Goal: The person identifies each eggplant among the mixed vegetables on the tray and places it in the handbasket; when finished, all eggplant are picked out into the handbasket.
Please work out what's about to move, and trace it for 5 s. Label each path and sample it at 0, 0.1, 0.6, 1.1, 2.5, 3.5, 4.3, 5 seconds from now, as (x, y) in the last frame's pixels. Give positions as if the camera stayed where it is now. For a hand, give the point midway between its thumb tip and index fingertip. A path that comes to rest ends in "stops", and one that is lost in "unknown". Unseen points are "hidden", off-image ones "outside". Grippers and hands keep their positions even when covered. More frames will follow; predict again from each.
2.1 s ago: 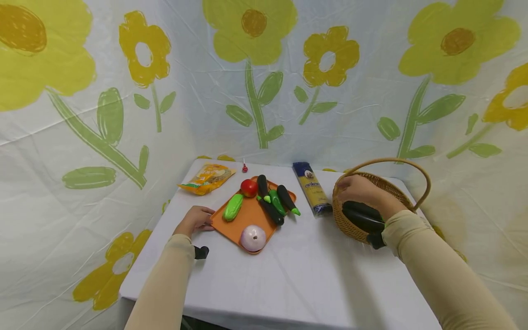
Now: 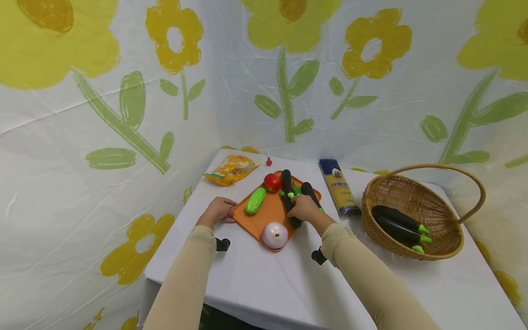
dark eggplant with green stem: (291, 211) (291, 211) (289, 211) (296, 204) (369, 208) (415, 210) (408, 205) (395, 210)
right hand: (291, 210) (289, 210) (288, 210) (296, 203) (370, 208) (419, 212) (412, 207) (409, 205)

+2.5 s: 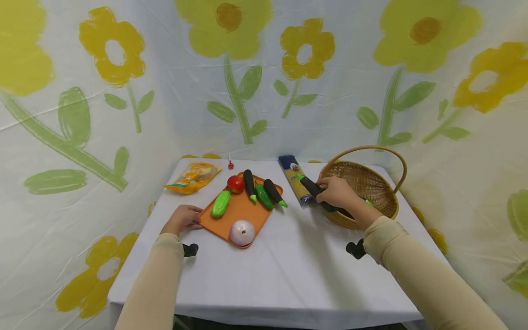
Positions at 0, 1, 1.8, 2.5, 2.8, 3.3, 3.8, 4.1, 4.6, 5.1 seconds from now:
dark eggplant with green stem: (316, 192) (353, 187) (349, 185) (340, 191) (331, 201) stops
right hand: (318, 192) (358, 189) (354, 187) (352, 186) (353, 186) (349, 187) (334, 188) (321, 187) (292, 185) (277, 187)

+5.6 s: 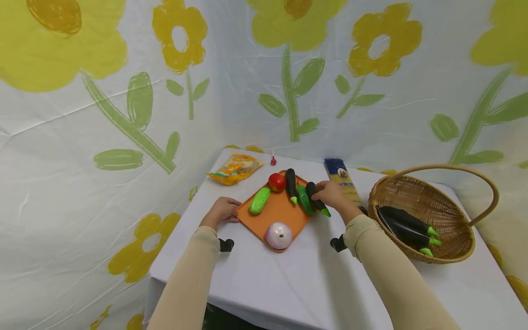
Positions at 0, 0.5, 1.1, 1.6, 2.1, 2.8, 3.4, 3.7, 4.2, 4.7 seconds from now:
dark eggplant with green stem: (316, 197) (316, 197) (313, 196) (315, 189) (324, 187) (334, 186) (343, 190) (353, 194) (375, 202) (395, 210)
right hand: (316, 192) (316, 192) (315, 194) (317, 190) (326, 185) (334, 182) (344, 186) (355, 192) (377, 199) (397, 205)

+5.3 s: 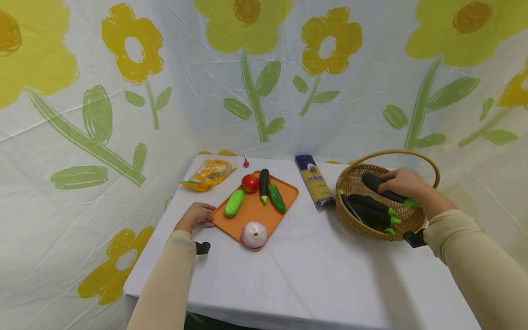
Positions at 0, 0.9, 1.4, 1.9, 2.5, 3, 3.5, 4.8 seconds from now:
dark eggplant with green stem: (383, 187) (373, 194) (370, 193) (357, 207) stops
right hand: (382, 184) (371, 192) (370, 190) (368, 186) (359, 186) (334, 185) (304, 178) (267, 177)

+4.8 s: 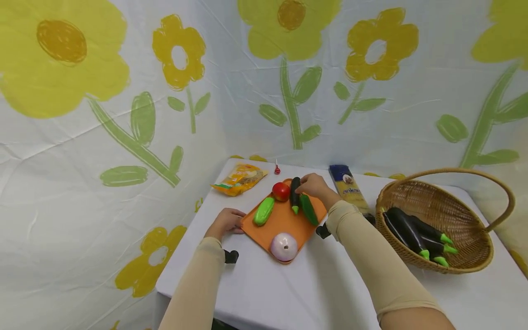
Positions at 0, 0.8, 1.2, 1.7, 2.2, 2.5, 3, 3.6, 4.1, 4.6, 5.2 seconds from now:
dark eggplant with green stem: (295, 192) (294, 192) (294, 191) (294, 188) (296, 185) (299, 185) (310, 188) (327, 191) (346, 198) (371, 205) (403, 219)
right hand: (300, 186) (296, 191) (294, 190) (295, 187) (297, 183) (300, 184) (310, 184) (329, 186) (347, 190) (373, 200) (406, 212)

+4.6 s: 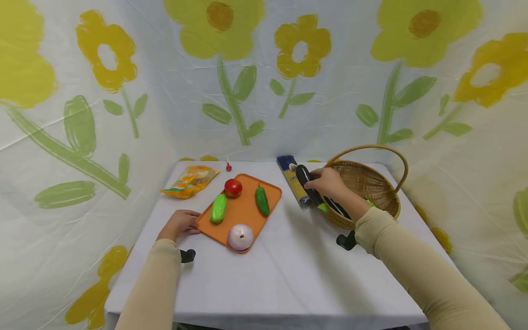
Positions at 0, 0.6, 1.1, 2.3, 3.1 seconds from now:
dark eggplant with green stem: (309, 185) (334, 193) (352, 190) (353, 193) (353, 195)
right hand: (309, 180) (334, 186) (354, 183) (353, 190) (350, 184)

